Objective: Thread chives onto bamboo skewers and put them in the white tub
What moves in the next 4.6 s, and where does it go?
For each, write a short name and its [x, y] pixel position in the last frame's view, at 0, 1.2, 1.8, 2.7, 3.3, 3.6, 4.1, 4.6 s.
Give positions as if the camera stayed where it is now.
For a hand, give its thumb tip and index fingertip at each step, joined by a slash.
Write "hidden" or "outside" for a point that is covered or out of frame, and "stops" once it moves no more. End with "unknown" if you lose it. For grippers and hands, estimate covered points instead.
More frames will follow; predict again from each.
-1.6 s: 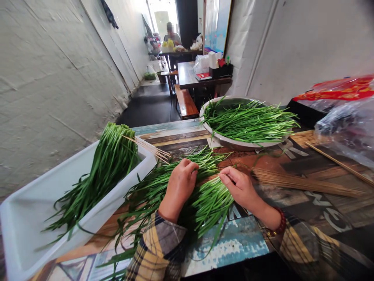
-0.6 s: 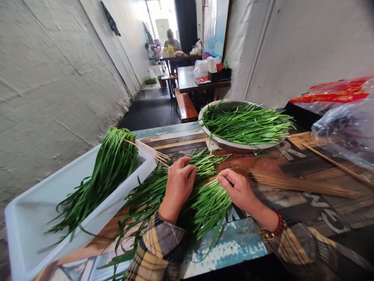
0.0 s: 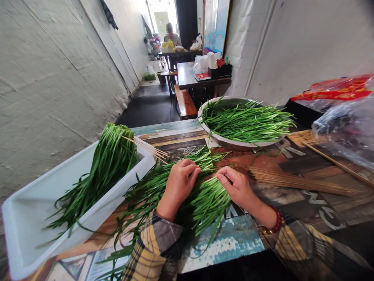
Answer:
left hand: [200, 170]/[202, 174] [194, 173]/[196, 174] [194, 172]/[194, 172] [193, 168]/[196, 166] [207, 173]/[212, 174] [208, 175]/[214, 174] [210, 175]/[214, 179] [211, 176]/[214, 181]

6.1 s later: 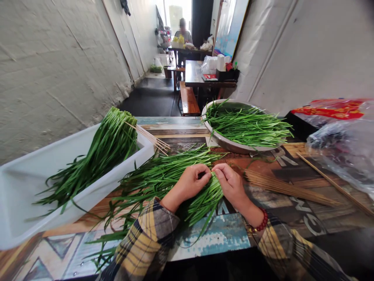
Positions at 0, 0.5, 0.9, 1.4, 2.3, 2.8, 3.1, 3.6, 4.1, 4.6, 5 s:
left hand: [212, 174]/[211, 180] [211, 169]/[207, 180] [211, 168]/[206, 178] [212, 171]/[210, 179] [212, 172]/[210, 183] [211, 170]/[210, 175] [212, 170]/[210, 174] [211, 171]/[209, 173] [211, 172]/[209, 172] [212, 172]/[208, 175] [210, 171]/[212, 173]
right hand: [217, 170]/[213, 172] [228, 166]/[214, 167] [216, 172]/[216, 180] [219, 171]/[216, 173] [215, 168]/[214, 174] [215, 170]/[213, 173] [215, 171]/[213, 173] [215, 171]/[212, 173] stops

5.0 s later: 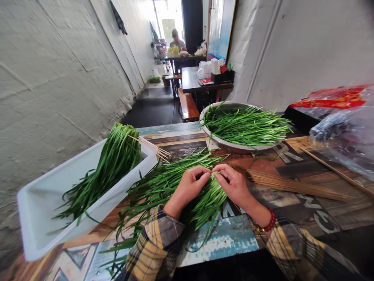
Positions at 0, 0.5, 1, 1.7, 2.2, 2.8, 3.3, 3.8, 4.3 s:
bamboo skewer threaded with chives: [210, 197] [210, 200] [210, 193] [205, 196] [215, 249] hidden hidden hidden [328, 167]
left hand: [211, 175]/[213, 177] [215, 177]/[212, 188] [212, 173]/[209, 183] [209, 174]/[200, 183] [229, 215]/[212, 219] unknown
right hand: [216, 175]/[213, 174] [216, 176]/[215, 176] [224, 169]/[216, 168] [228, 195]/[220, 198] [258, 232]/[244, 234] unknown

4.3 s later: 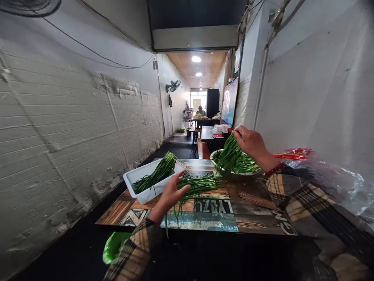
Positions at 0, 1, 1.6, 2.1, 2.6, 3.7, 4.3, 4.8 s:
bamboo skewer threaded with chives: [230, 153] [159, 156] [165, 166] stops
left hand: [190, 186]/[186, 173] [147, 168]/[148, 155] [162, 176]/[159, 163] [157, 177]/[156, 162] [157, 224]/[156, 217] unknown
right hand: [235, 133]/[235, 135] [178, 160]/[177, 157] [181, 164]/[179, 164] [191, 163]/[189, 159] [209, 234]/[204, 232] [172, 263]/[170, 262] [192, 237]/[188, 233] [220, 213]/[216, 209]

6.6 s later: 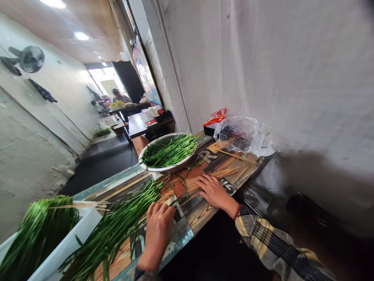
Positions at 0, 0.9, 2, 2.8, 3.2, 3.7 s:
single bare bamboo skewer: [188, 199] [133, 237] [116, 253] [144, 256] [193, 229] [191, 203]
single long chive leaf: hidden [190, 168] [24, 193] [129, 264] [133, 242] hidden
left hand: [171, 213]/[173, 218] [122, 270]/[128, 267] outside [129, 279]/[135, 276] [125, 257]/[126, 245] [140, 219]/[141, 204]
right hand: [200, 193]/[195, 182] [201, 168]/[197, 164] [35, 188]/[31, 178] [139, 278]/[136, 279] [167, 204]/[165, 208] [172, 185]/[171, 188]

